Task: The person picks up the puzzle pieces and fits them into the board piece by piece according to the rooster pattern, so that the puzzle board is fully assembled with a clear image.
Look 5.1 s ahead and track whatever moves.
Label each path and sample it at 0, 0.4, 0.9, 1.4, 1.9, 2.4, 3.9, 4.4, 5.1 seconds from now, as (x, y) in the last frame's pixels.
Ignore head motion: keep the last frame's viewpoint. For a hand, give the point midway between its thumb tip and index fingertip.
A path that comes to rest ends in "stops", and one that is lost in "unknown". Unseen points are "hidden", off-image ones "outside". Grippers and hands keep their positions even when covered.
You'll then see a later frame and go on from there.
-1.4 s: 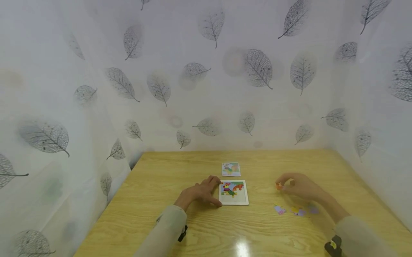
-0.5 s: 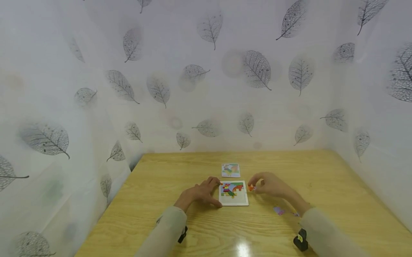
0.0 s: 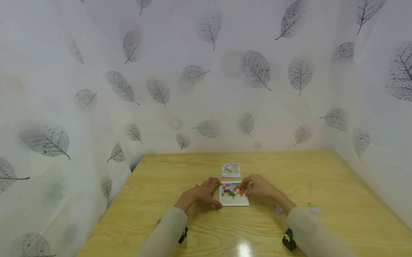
lavender puzzle piece: (278, 210) (278, 210) (278, 210) (278, 210) (278, 210) (278, 210) (261, 201) (248, 197) (230, 199)
right hand: (243, 193) (240, 193) (240, 194) (245, 192) (261, 196) (275, 205) (262, 201) (249, 197) (231, 199)

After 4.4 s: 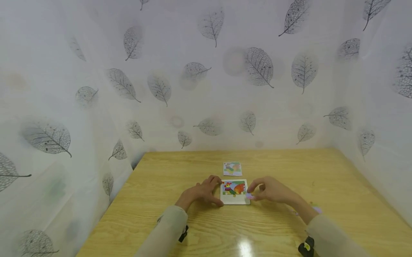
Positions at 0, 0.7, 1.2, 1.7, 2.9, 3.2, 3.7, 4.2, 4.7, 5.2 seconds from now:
lavender puzzle piece: (250, 196) (231, 197) (226, 197) stops
right hand: (250, 196) (232, 198) (227, 198) (226, 200) (233, 195) (245, 193) (270, 194) (288, 204) (299, 211) (296, 212)

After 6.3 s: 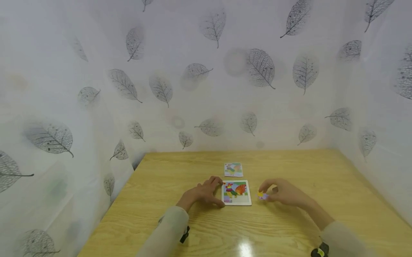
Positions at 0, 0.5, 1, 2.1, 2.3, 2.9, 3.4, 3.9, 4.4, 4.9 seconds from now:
yellow and lavender puzzle piece: (263, 195) (244, 196) (236, 198) stops
green and lavender puzzle piece: (318, 210) (318, 210) (318, 210) (318, 210) (318, 210) (318, 210) (318, 210) (318, 210) (316, 211) (294, 202)
right hand: (262, 196) (245, 198) (236, 200) (236, 201) (236, 200) (254, 195) (287, 194) (315, 207) (313, 209) (292, 201)

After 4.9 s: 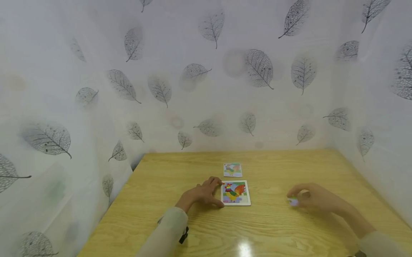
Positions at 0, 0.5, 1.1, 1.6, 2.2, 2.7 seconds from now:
green and lavender puzzle piece: (293, 201) (266, 196) (246, 197) (244, 199) stops
right hand: (291, 200) (267, 197) (248, 199) (244, 201) stops

